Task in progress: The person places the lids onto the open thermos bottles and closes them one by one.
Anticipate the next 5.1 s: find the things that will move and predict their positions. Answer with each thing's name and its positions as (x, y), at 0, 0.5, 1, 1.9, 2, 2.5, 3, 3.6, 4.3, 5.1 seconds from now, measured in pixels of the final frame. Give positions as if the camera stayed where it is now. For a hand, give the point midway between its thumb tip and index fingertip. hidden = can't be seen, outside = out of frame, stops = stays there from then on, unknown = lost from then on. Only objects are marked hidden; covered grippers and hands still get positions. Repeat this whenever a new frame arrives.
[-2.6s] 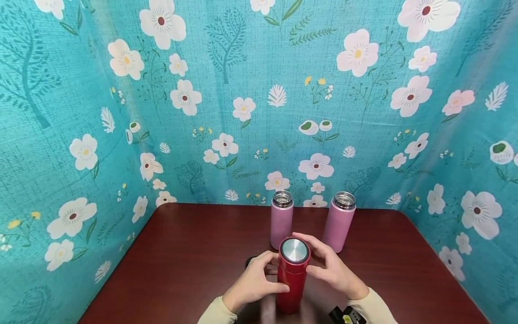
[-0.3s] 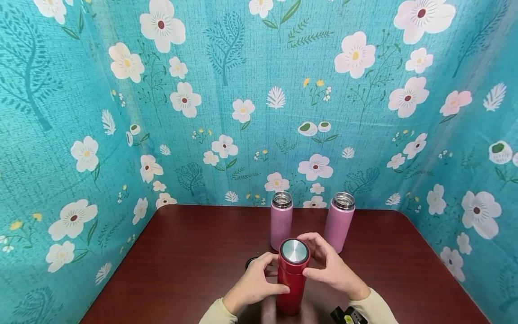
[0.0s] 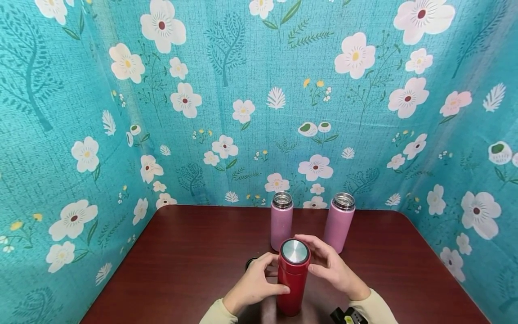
red thermos bottle: (292, 287) (292, 287) (292, 287) (292, 288) (292, 288) (291, 288) (292, 289) (292, 289) (292, 289) (254, 251)
red lid with steel top: (295, 256) (294, 255) (295, 255) (295, 256) (295, 256) (294, 256) (296, 256) (295, 257) (295, 258) (248, 217)
left hand: (293, 273) (293, 273) (293, 273) (293, 274) (294, 274) (293, 275) (294, 274) (300, 274) (301, 275) (260, 238)

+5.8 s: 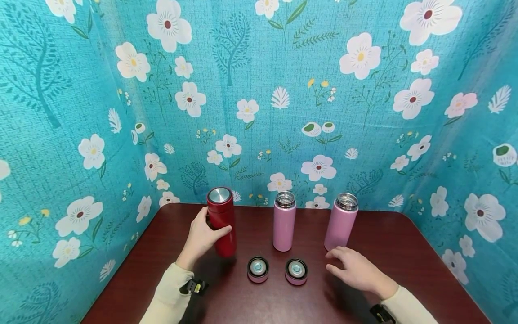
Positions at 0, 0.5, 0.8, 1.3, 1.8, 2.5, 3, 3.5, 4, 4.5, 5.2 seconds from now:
red lid with steel top: (220, 199) (213, 201) stops
left hand: (228, 219) (221, 218) (219, 219) (218, 219) (218, 220) (217, 254) (252, 256) (287, 262) (300, 268) (302, 271) (303, 272)
right hand: (330, 264) (339, 271) (340, 271) (339, 268) (340, 267) (353, 249) (363, 228) (359, 213) (354, 210) stops

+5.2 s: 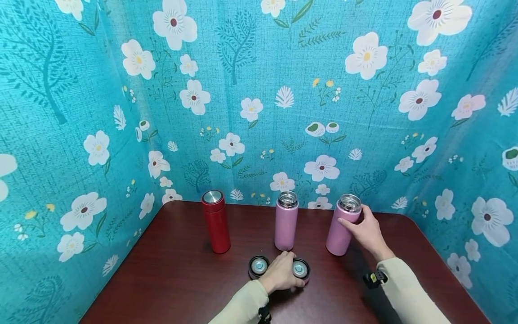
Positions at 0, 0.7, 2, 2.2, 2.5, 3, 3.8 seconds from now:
pink thermos bottle: (344, 225) (338, 235) (321, 264) (317, 267) (314, 270) (311, 272) (310, 272)
pink lid with steel top: (299, 271) (290, 259) (267, 238) stops
left hand: (304, 272) (297, 259) (273, 236) stops
right hand: (354, 211) (347, 221) (327, 249) (324, 252) (320, 256) (316, 258) (316, 259)

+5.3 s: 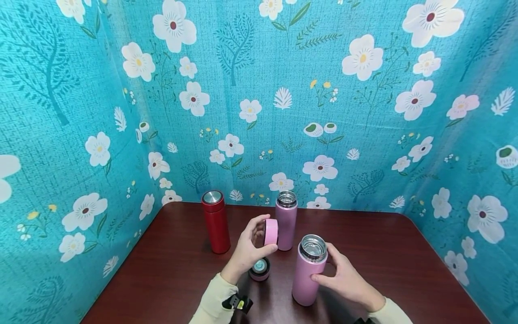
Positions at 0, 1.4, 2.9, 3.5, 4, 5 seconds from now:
pink lid with steel top: (271, 233) (285, 231) (313, 239) (315, 242) stops
left hand: (276, 230) (290, 227) (319, 237) (321, 241) stops

